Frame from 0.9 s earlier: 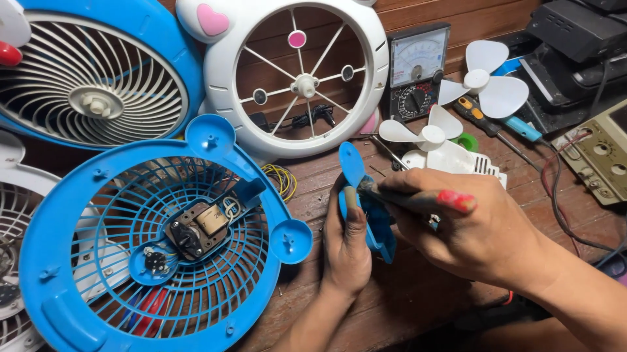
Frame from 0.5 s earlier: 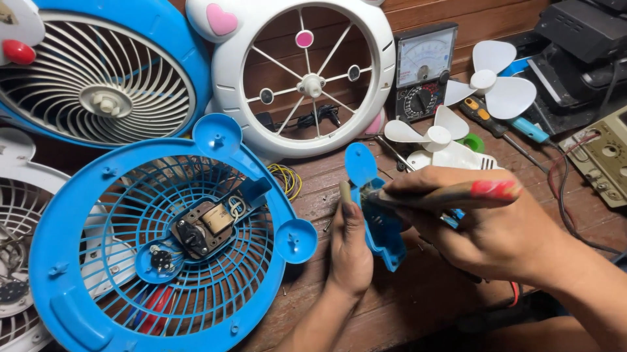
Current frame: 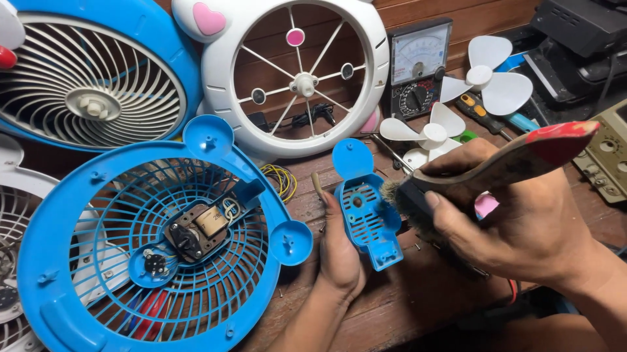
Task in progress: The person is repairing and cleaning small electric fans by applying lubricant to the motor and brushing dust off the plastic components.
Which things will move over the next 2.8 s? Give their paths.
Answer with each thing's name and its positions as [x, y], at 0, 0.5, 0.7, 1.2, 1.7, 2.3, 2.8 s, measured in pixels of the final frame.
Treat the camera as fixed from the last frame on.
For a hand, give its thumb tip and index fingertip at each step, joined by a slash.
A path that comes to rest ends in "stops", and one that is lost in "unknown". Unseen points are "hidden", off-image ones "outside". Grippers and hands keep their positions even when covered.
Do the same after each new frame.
blue plastic motor cover: [365, 207] [364, 212] [362, 200] [361, 204] [355, 209] [354, 218] [353, 218]
paintbrush with red-tipped wooden handle: [480, 176] [443, 181] [428, 204] [408, 209] [452, 182] [410, 204] [404, 202]
left hand: [322, 195]/[377, 182] [325, 199]/[372, 176] [329, 199]/[375, 182] [327, 201]/[329, 171] [316, 196]/[366, 173] [315, 197]/[367, 179] [317, 199]/[376, 182]
right hand: [432, 198]/[434, 174] [408, 205]/[405, 173] [388, 233]/[380, 206] [384, 239]/[395, 230] [407, 197]/[406, 168] [377, 226]/[372, 197] [377, 224]/[375, 211]

